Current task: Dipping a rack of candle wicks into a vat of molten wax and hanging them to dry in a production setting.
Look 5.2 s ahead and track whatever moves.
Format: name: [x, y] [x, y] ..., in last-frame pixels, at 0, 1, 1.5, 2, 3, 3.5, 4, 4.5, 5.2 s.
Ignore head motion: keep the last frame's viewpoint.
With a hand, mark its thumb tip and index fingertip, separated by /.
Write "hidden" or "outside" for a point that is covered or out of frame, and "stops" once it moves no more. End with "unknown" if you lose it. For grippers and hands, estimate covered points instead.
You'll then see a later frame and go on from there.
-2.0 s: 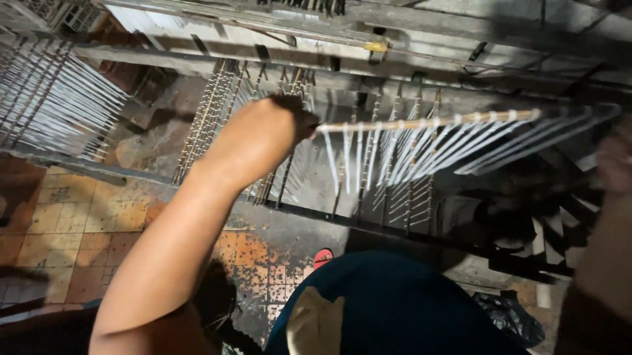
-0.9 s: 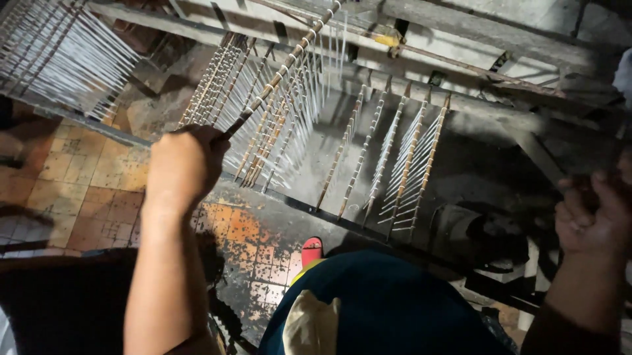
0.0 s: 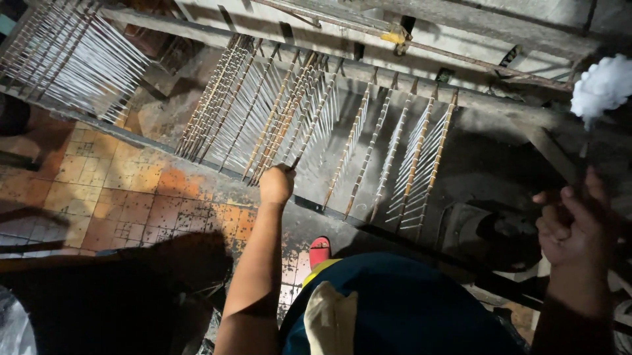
wooden rod with wax-coated wicks: [316, 116] [320, 118] [320, 119] [333, 123] [334, 122] [334, 125] [332, 130] stops
wax-coated metal ladle: [592, 113] [580, 129] [578, 129] [578, 130] [578, 138] [574, 131] hidden hidden hidden
left hand: [295, 172]/[292, 173] [301, 182]/[297, 180] [302, 181]/[299, 183] [311, 184]/[308, 183] [312, 186]/[309, 186] [314, 185]/[305, 192] [251, 180]/[249, 183] [253, 168]/[250, 165] [249, 161]/[253, 168]
right hand: [566, 191]/[580, 175] [567, 202]/[582, 175] [559, 200]/[565, 185] [559, 201]/[565, 196] [563, 203]/[558, 202] [562, 206]/[562, 206] [558, 218]/[531, 209] [537, 214]/[531, 228] [497, 214]/[479, 219]

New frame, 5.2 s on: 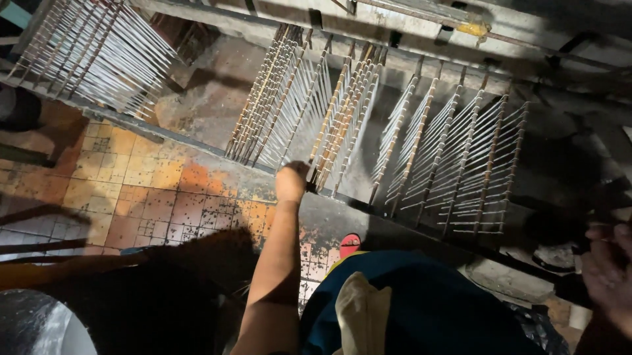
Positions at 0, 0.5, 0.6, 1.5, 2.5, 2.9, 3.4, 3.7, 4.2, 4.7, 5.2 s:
wooden rod with thin wicks: [331, 106] [329, 111] [329, 111] [330, 108] [330, 108] [330, 110] [330, 107] [327, 91] [287, 95] [302, 285] outside
wax-coated metal ladle: hidden hidden [631, 134] [596, 137] [585, 136] [585, 140] [601, 146] outside outside [481, 59] [164, 189]
left hand: [306, 163]/[308, 170] [290, 147]/[290, 142] [290, 147]/[291, 143] [306, 175]/[310, 178] [311, 173]/[306, 194] [311, 175]/[303, 191] [304, 168]/[301, 167] [295, 159]/[294, 163] [249, 190]/[243, 190] outside outside
right hand: [617, 230]/[595, 235] [603, 230]/[577, 242] [605, 229]/[582, 240] [549, 242]/[570, 216] [550, 239]/[554, 216] [535, 247]/[551, 216] [566, 235]/[587, 198] outside outside [527, 106]/[476, 96] [242, 189]/[221, 203]

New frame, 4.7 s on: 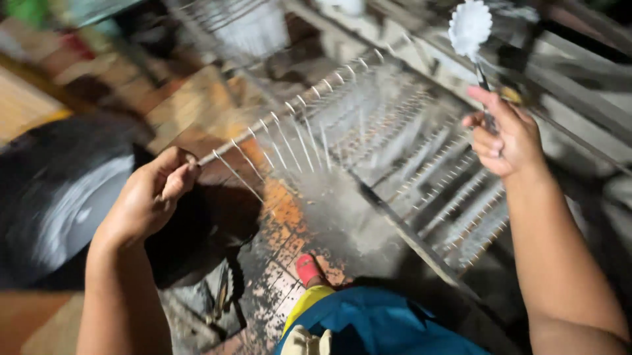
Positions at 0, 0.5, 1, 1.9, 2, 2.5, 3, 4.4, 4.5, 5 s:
wooden rod with thin wicks: [301, 102] [169, 153] [25, 160] [18, 113] [16, 109] outside outside outside outside outside
wax-coated metal ladle: [476, 57] [258, 34] [116, 39] outside outside [135, 71] [128, 179] [117, 229] [102, 222] [171, 238]
left hand: [184, 172]/[183, 183] [3, 280]/[22, 288] outside outside outside outside outside outside outside outside
right hand: [495, 97]/[469, 91] [296, 56]/[279, 66] [155, 56]/[147, 67] [92, 20]/[87, 30] [82, 16]/[76, 23] [181, 86]/[171, 85] [146, 156]/[144, 170] [138, 204]/[119, 220] [105, 208]/[122, 202] [176, 214]/[179, 224]

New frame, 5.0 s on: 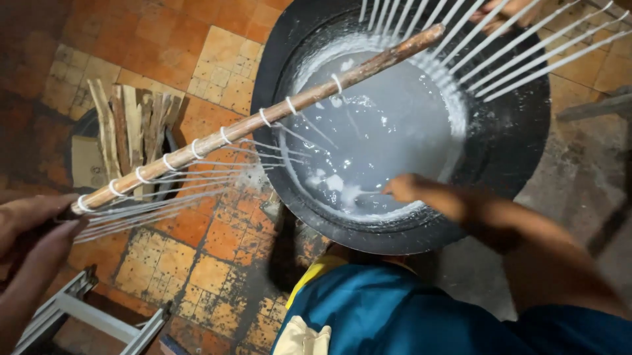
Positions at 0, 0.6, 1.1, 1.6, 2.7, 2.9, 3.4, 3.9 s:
wooden rod with thin wicks: [212, 143] [209, 138] [360, 141] [495, 135] [433, 160] [413, 148] [382, 150] [378, 124]
wax-coated metal ladle: [361, 194] [322, 137] [408, 199] [442, 224] outside outside outside outside
left hand: [78, 223]/[75, 193] [67, 233]/[63, 197] [211, 193]/[201, 181] [349, 185]/[339, 164] [370, 162]/[367, 150] [357, 148]/[358, 143] [354, 153]/[353, 150] [362, 126]/[361, 125]
right hand: [393, 193]/[380, 194] [351, 160]/[339, 148] [445, 274]/[437, 251] [475, 303]/[459, 283] [570, 295]/[558, 296] [572, 271]/[556, 283] [538, 204]/[538, 208] [521, 199]/[518, 208]

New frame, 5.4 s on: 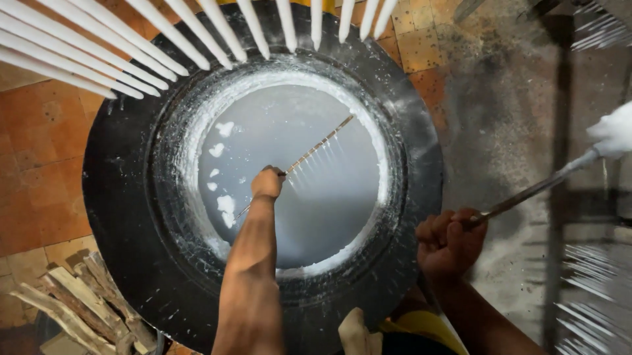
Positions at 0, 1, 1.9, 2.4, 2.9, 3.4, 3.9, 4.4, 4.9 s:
wooden rod with thin wicks: [296, 164] [307, 231] outside outside outside outside outside outside outside
wax-coated metal ladle: [583, 161] outside hidden hidden hidden hidden hidden hidden hidden
left hand: [283, 176]/[281, 175] [247, 275]/[246, 254] outside outside outside outside unknown
right hand: [455, 222]/[461, 219] [530, 167]/[511, 152] outside unknown

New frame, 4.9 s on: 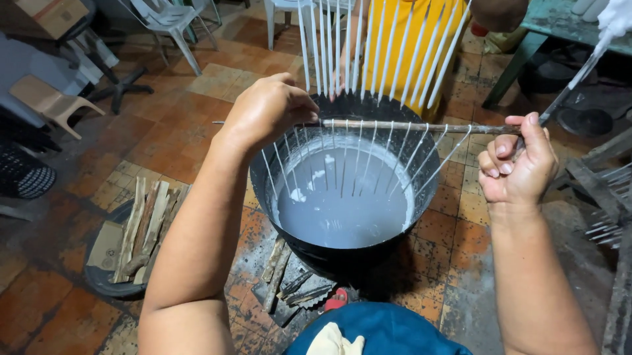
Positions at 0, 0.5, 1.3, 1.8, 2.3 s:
wooden rod with thin wicks: [365, 124] [369, 129] [350, 182] [348, 209] [345, 211]
wax-coated metal ladle: [594, 59] [583, 70] [570, 216] outside outside
left hand: [317, 118]/[316, 115] [330, 131]/[330, 123] [331, 184]/[327, 182] [329, 212]/[327, 214] [330, 221]/[326, 220]
right hand: [531, 115]/[512, 124] [529, 120]/[510, 129] [516, 234]/[506, 241] outside outside

